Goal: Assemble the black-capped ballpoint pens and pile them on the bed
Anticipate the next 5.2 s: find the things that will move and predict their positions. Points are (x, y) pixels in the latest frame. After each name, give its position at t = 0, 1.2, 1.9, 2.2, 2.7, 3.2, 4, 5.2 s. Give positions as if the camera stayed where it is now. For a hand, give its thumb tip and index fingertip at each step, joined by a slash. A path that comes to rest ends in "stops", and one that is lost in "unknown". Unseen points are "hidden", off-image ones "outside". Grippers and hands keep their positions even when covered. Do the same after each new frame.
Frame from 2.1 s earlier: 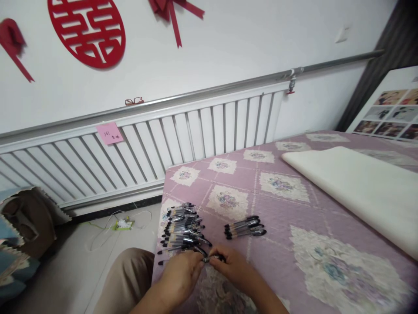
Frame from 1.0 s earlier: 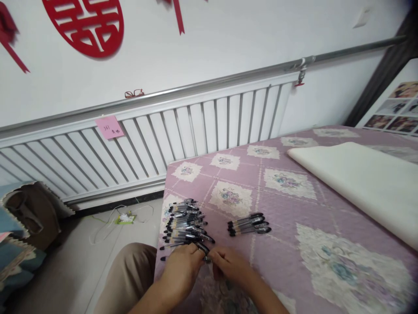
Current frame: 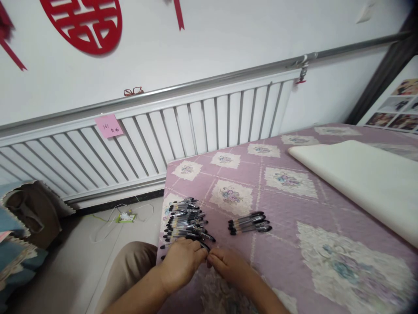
black-capped ballpoint pen: (202, 245) (192, 273) (191, 269) (191, 269) (190, 269) (190, 269) (189, 269) (187, 270)
left hand: (205, 259)/(203, 260) (185, 275)/(195, 268) (186, 272)/(193, 269) (186, 272)/(193, 269) (186, 273)/(193, 270) (186, 273)/(193, 270) (185, 272)/(192, 269) (179, 272)/(186, 261)
right hand: (208, 257)/(207, 270) (203, 263)/(205, 264) (198, 275)/(197, 264) (200, 269)/(201, 269) (200, 270)/(200, 267) (201, 270)/(201, 268) (201, 269)/(200, 265) (212, 258)/(207, 257)

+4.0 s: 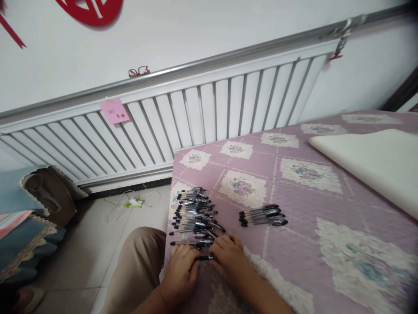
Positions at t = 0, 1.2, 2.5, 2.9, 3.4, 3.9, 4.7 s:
black-capped ballpoint pen: (265, 222) (265, 222) (234, 238) (207, 270) (204, 271) stops
left hand: (195, 260)/(202, 258) (190, 260)/(196, 250) (191, 269)/(201, 258) (198, 269)/(205, 264) (198, 271)/(202, 266) stops
right hand: (212, 259)/(210, 255) (224, 249)/(218, 247) (240, 243)/(237, 244) (211, 277)/(207, 266) (211, 275)/(209, 273) (211, 274)/(210, 273) (234, 266)/(227, 263)

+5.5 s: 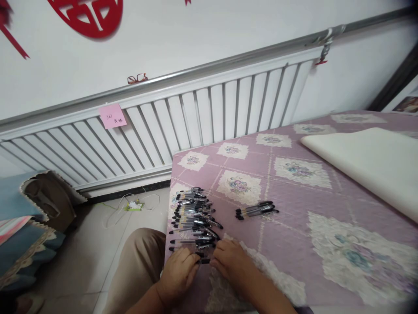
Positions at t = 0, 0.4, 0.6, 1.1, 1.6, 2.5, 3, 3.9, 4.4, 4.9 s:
black-capped ballpoint pen: (202, 261) (202, 260) (201, 261) (203, 260) (203, 258) (201, 252) (200, 250) (201, 255) (200, 253) (200, 241)
left hand: (195, 263)/(200, 260) (195, 263)/(200, 260) (195, 263)/(200, 259) (195, 262)/(203, 255) (194, 262)/(202, 255) (192, 257)/(200, 250) (191, 257)/(200, 250) (192, 259)/(201, 253) (193, 255)/(199, 253) (192, 243)/(196, 241)
right hand: (212, 261)/(215, 263) (211, 263)/(211, 258) (212, 259)/(212, 260) (211, 260)/(211, 258) (212, 262)/(211, 255) (224, 246)/(224, 246) (221, 244)/(221, 247) (220, 251)/(214, 247) (224, 251)/(215, 247) (223, 239)/(217, 237)

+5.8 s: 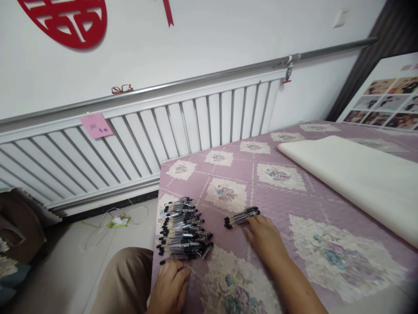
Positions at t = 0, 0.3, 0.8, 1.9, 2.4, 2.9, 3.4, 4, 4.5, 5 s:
black-capped ballpoint pen: (243, 222) (241, 224) (241, 233) (195, 276) (192, 274) stops
right hand: (247, 227)/(244, 221) (246, 229)/(243, 223) (244, 235)/(241, 233) (204, 278)/(203, 277) (208, 271)/(204, 272) (211, 269)/(203, 262) (200, 270)/(204, 276) (201, 274)/(198, 272) (200, 274)/(197, 270) (199, 275)/(196, 268)

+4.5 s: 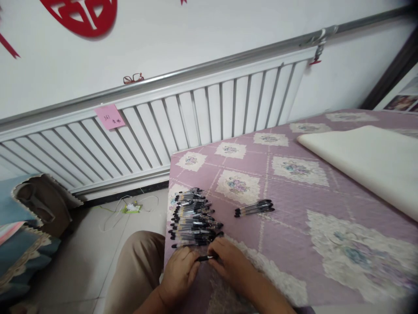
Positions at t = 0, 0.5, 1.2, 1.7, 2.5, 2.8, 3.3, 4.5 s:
black-capped ballpoint pen: (201, 258) (202, 257) (201, 257) (200, 256) (197, 252) (194, 253) (198, 248) (196, 243)
left hand: (196, 261)/(201, 257) (196, 261)/(201, 257) (197, 260)/(201, 257) (196, 258)/(200, 256) (192, 255)/(199, 249) (189, 256)/(194, 249) (190, 252)/(197, 247) (195, 264)/(203, 257)
right hand: (211, 260)/(209, 257) (210, 261)/(208, 255) (209, 259)/(208, 253) (216, 254)/(213, 253) (217, 243)/(215, 242) (213, 246)/(208, 243) (217, 252)/(217, 249) (256, 222)/(253, 220)

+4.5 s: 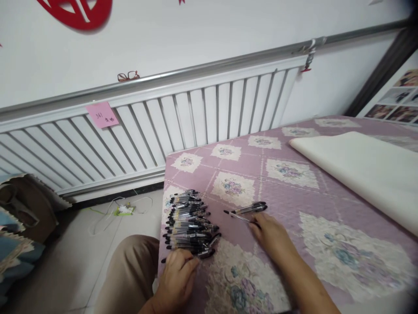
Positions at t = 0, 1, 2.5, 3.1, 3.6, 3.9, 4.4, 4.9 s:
black-capped ballpoint pen: (245, 219) (199, 270) (198, 266) (199, 267) (200, 269) (201, 271) (198, 268) (191, 273)
left hand: (190, 269)/(199, 262) (196, 271)/(199, 265) (194, 269)/(199, 262) (195, 269)/(199, 266) (199, 272)/(202, 267) (199, 272)/(200, 271) (194, 270)/(195, 269) (183, 283)/(184, 282)
right hand: (251, 224)/(249, 222) (205, 271)/(207, 271) (203, 272)/(203, 265) (202, 271)/(204, 269) (202, 271)/(205, 275) (204, 275)/(206, 274) (202, 275)/(201, 272) (189, 286)/(190, 299)

